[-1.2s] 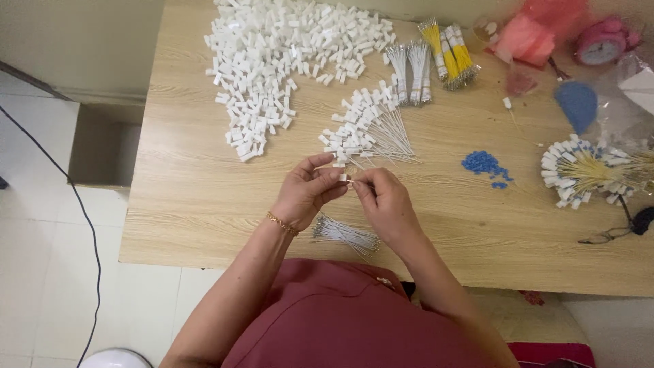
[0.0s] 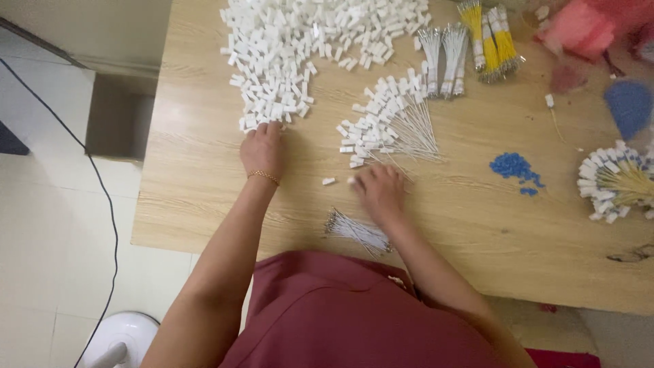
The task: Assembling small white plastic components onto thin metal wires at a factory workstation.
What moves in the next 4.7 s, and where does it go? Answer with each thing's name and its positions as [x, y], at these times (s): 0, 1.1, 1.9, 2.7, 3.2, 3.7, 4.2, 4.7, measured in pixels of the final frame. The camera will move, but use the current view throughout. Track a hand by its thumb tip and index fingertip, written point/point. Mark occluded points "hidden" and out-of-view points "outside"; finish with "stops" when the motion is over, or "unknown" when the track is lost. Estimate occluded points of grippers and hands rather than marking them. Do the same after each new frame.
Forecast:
small bunch of white metal-tipped wires: hidden [369, 204] [387, 200] [395, 177] [397, 181] [408, 176] [404, 180] [390, 190]
left hand: [277, 137]/[278, 130] [343, 228]/[351, 217] [279, 144]/[277, 136] [350, 169]/[355, 155] [365, 172]/[371, 170] [367, 170]/[373, 173] [357, 170]/[362, 158] [355, 164]/[353, 169]
right hand: [353, 184]/[358, 181] [370, 204]/[365, 198] [375, 181]/[374, 189] [376, 178]/[378, 180] [383, 176]/[381, 190] [398, 169]/[390, 181] [387, 182]/[388, 186] [382, 192]/[389, 185]

